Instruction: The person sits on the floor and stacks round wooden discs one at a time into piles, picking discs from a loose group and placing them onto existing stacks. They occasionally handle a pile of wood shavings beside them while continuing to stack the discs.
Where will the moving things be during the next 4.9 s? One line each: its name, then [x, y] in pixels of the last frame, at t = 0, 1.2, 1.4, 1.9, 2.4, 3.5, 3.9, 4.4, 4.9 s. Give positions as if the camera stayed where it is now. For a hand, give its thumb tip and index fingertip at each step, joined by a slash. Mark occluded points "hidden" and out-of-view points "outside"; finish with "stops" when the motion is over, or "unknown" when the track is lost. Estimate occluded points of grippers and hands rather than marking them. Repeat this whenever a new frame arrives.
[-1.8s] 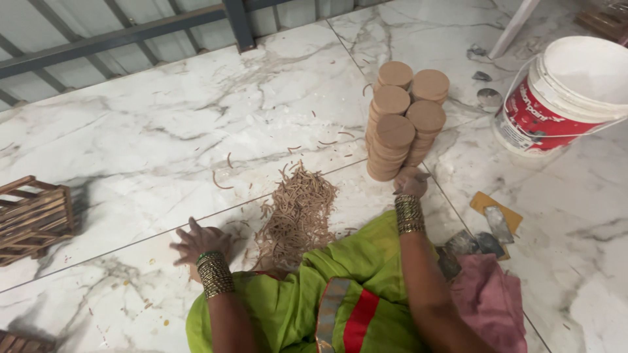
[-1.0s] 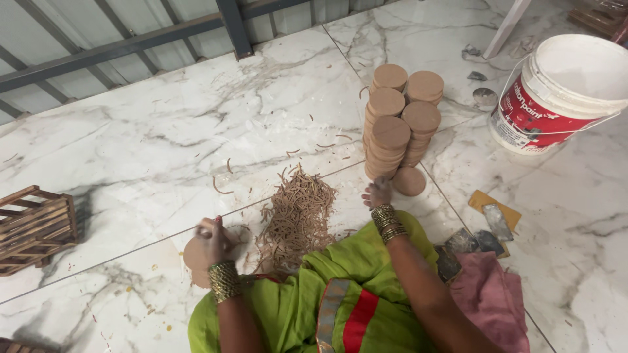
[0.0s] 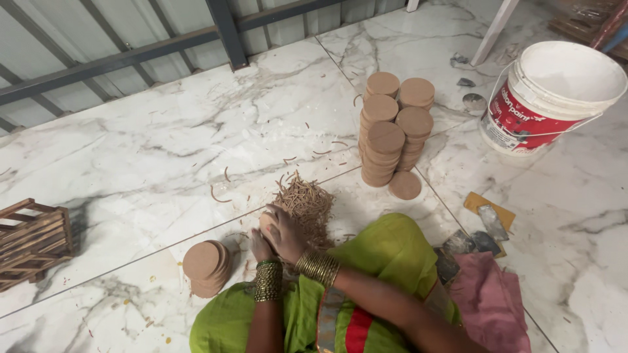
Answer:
round wooden disc: [268, 227] [284, 232] [290, 229] [420, 191] [402, 184] stops
round wooden disc: [201, 260] [201, 260] [201, 260] hidden hidden [275, 228] [265, 231] [256, 231] [257, 232]
left hand: [245, 216]/[261, 213] [253, 217]/[261, 212] [256, 220]/[257, 216] [227, 242]/[190, 238] [229, 249]/[188, 246] [254, 207]/[264, 205] [249, 209]/[258, 209] [255, 208]/[251, 210] [246, 212]/[267, 215]
right hand: [264, 225]/[263, 204] [278, 227]/[272, 212] [300, 225]/[301, 205] [427, 186]/[435, 177] [410, 184]/[415, 179] [273, 218]/[257, 201] [266, 225]/[258, 203] [256, 230]/[249, 203] [261, 223]/[254, 201]

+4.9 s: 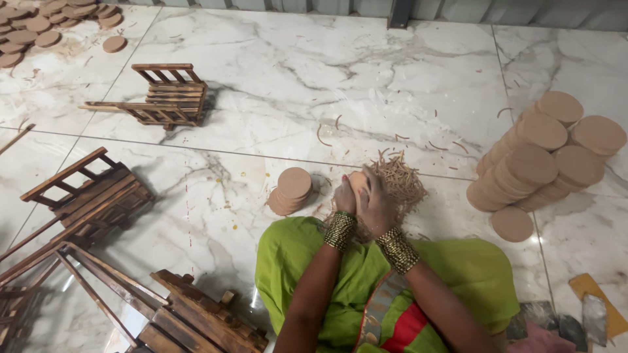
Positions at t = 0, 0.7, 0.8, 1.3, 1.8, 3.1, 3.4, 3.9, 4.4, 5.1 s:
round wooden disc: [358, 188] [357, 188] [358, 189] [412, 198] [547, 235] [516, 221] stops
round wooden disc: [294, 182] [294, 182] [294, 182] [294, 182] [299, 185] [332, 180] [337, 182] [341, 179] [361, 183] [346, 183]
small dark sandpaper piece: hidden [387, 190] [387, 194] [433, 223] hidden hidden hidden hidden hidden hidden
left hand: [346, 166]/[360, 179] [336, 162]/[349, 170] [338, 163]/[349, 168] [368, 177]/[379, 181] [312, 170]/[300, 159] [315, 157]/[333, 156] [338, 169]/[349, 167] [345, 165]/[343, 162] [355, 165]/[352, 166] [350, 168]/[363, 178]
right hand: [361, 183]/[365, 160] [372, 189]/[370, 180] [372, 191]/[372, 182] [432, 197]/[428, 190] [552, 233]/[554, 237] [377, 185]/[375, 174] [331, 195]/[342, 164] [338, 180]/[349, 157] [359, 171]/[362, 152] [344, 191]/[359, 165]

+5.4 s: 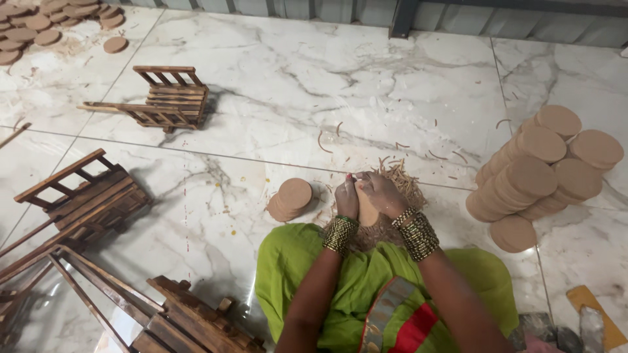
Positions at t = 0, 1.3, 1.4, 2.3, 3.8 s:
round wooden disc: [366, 204] [352, 203] [353, 202] [396, 194] [524, 232]
left hand: [348, 170]/[360, 180] [332, 171]/[349, 179] [330, 172]/[346, 178] [357, 176]/[363, 176] [313, 190]/[291, 165]
right hand: [360, 177]/[360, 163] [367, 195]/[367, 174] [368, 199]/[368, 179] [406, 194]/[410, 185] [493, 209]/[490, 210]

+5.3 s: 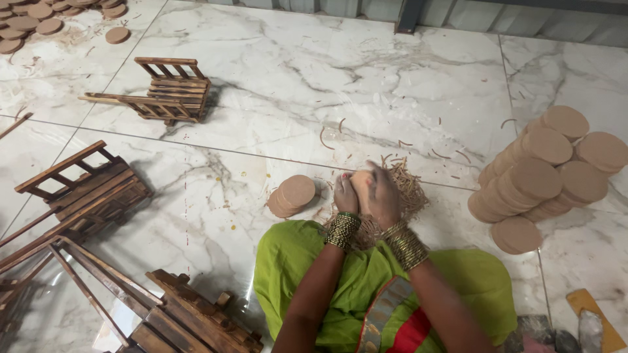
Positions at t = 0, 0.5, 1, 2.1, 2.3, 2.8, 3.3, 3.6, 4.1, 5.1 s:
round wooden disc: [362, 189] [372, 202] [350, 181] [524, 236] stops
round wooden disc: [298, 190] [298, 190] [298, 190] [298, 190] [298, 190] [291, 196] [340, 178] [345, 182] [364, 202] [366, 202]
small dark sandpaper piece: hidden hidden [371, 198] hidden hidden [433, 218] [390, 206] hidden hidden hidden
left hand: [342, 171]/[353, 173] [352, 170]/[367, 177] [331, 173]/[343, 170] [349, 189]/[347, 183] [333, 182]/[324, 168] [311, 190]/[286, 174] [322, 152]/[340, 155] [361, 173]/[350, 170] [344, 166]/[357, 174] [349, 166]/[366, 178]
right hand: [363, 177]/[365, 159] [363, 188]/[354, 169] [359, 189]/[363, 181] [529, 234]/[522, 236] [542, 231]/[534, 232] [433, 190]/[426, 193] [392, 178]/[381, 178] [334, 198]/[352, 167] [349, 175]/[354, 169] [355, 188]/[356, 169]

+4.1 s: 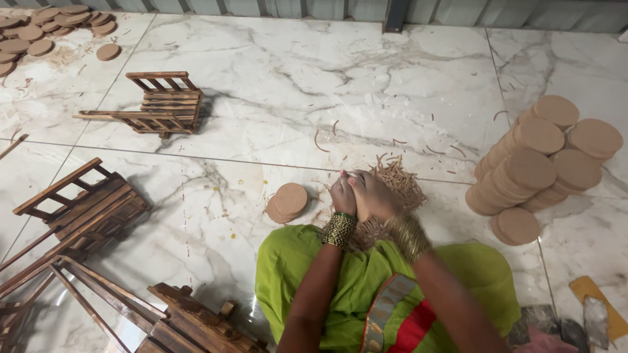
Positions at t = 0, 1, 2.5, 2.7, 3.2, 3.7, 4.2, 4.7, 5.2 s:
round wooden disc: [361, 203] [363, 203] [533, 230] [525, 223] stops
round wooden disc: [290, 198] [290, 198] [287, 195] [297, 189] [296, 167] [337, 193] [356, 203] [358, 198] [352, 189]
left hand: [340, 168]/[353, 176] [344, 167]/[363, 178] [309, 196]/[263, 190] [317, 196]/[273, 183] [318, 162]/[273, 160] [321, 170]/[340, 174] [344, 174]/[355, 173] [345, 170]/[358, 177] [338, 172]/[356, 182]
right hand: [345, 177]/[350, 170] [352, 189]/[352, 171] [536, 235]/[535, 236] [526, 228]/[525, 232] [581, 233]/[541, 235] [383, 184]/[376, 177] [337, 178]/[348, 167] [351, 182]/[361, 164] [354, 187]/[357, 167]

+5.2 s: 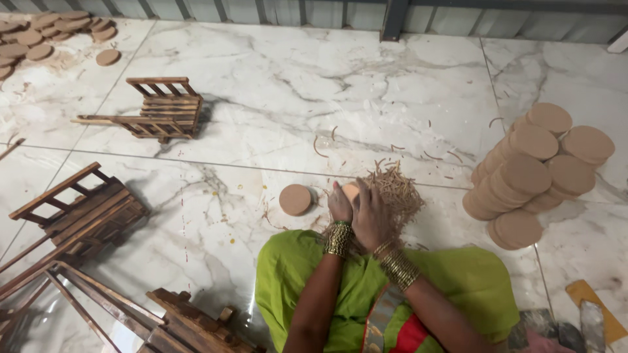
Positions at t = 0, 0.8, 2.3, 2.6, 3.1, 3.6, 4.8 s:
round wooden disc: [351, 194] [396, 191] [523, 225] stops
round wooden disc: [295, 199] [295, 199] [342, 174] [362, 194] [365, 195] [354, 188] [350, 186]
small dark sandpaper piece: hidden hidden [458, 216] [369, 196] hidden hidden hidden
left hand: [337, 177]/[355, 187] [363, 184]/[369, 187] [332, 156]/[338, 157] [346, 177]/[359, 193] [342, 165]/[365, 177] [358, 178]/[362, 184] [369, 183]/[356, 176]
right hand: [354, 192]/[357, 172] [411, 189]/[414, 182] [469, 189]/[453, 193] [365, 194]/[374, 175] [350, 205]/[357, 189] [346, 187]/[355, 176] [347, 201]/[359, 174]

